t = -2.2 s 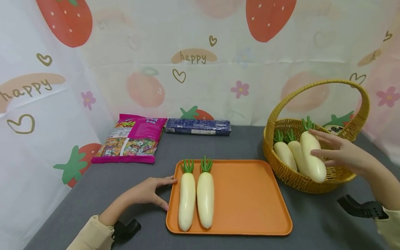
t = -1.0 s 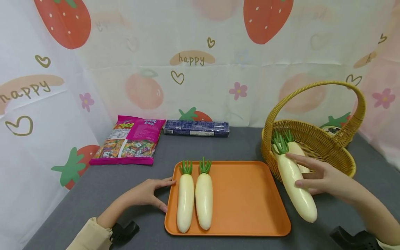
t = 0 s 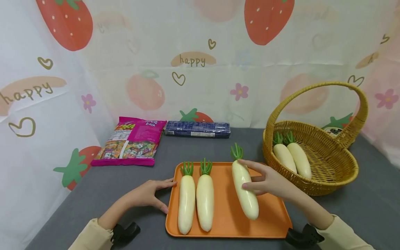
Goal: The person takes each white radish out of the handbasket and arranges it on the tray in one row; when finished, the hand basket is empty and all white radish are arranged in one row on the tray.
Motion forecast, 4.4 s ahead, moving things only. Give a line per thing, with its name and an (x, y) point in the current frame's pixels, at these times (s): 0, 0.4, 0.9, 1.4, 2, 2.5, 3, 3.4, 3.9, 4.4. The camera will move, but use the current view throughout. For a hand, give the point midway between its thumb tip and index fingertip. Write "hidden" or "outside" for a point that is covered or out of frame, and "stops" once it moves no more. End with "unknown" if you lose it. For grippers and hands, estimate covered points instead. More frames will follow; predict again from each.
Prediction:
white radish with green top: (245, 188) (233, 191) (230, 198) (228, 201) (225, 201) stops
right hand: (235, 169) (224, 173) (221, 178) (219, 181) (218, 182) (217, 182) (229, 169) (254, 151) (279, 126) (284, 120)

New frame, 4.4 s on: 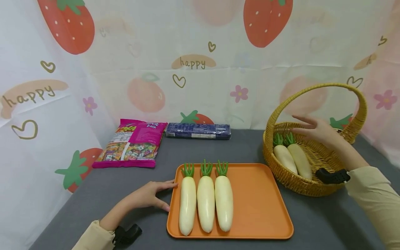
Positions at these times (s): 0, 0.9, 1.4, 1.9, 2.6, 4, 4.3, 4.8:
white radish with green top: (301, 161) (301, 161) (301, 161) (300, 160) (301, 159) (306, 160) (305, 168) (289, 185)
right hand: (284, 122) (281, 137) (280, 144) (282, 151) (284, 149) (294, 145) (291, 151) (275, 166)

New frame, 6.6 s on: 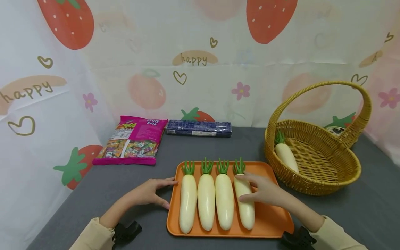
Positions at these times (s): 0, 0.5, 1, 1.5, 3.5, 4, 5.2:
white radish with green top: (286, 158) (286, 158) (286, 158) (286, 158) (287, 158) (289, 159) (297, 150)
right hand: (232, 181) (231, 182) (238, 173) (266, 144) (271, 148) (271, 149) (282, 137)

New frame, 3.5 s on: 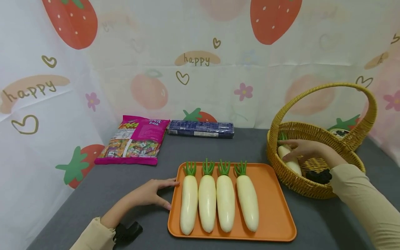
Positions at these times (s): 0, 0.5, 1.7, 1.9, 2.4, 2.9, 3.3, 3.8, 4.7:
white radish with green top: (289, 160) (291, 161) (300, 152) (301, 153) (306, 155) (306, 163) (310, 176) (302, 197) hidden
right hand: (273, 149) (274, 150) (285, 138) (286, 138) (291, 137) (292, 144) (294, 152) (284, 168) unknown

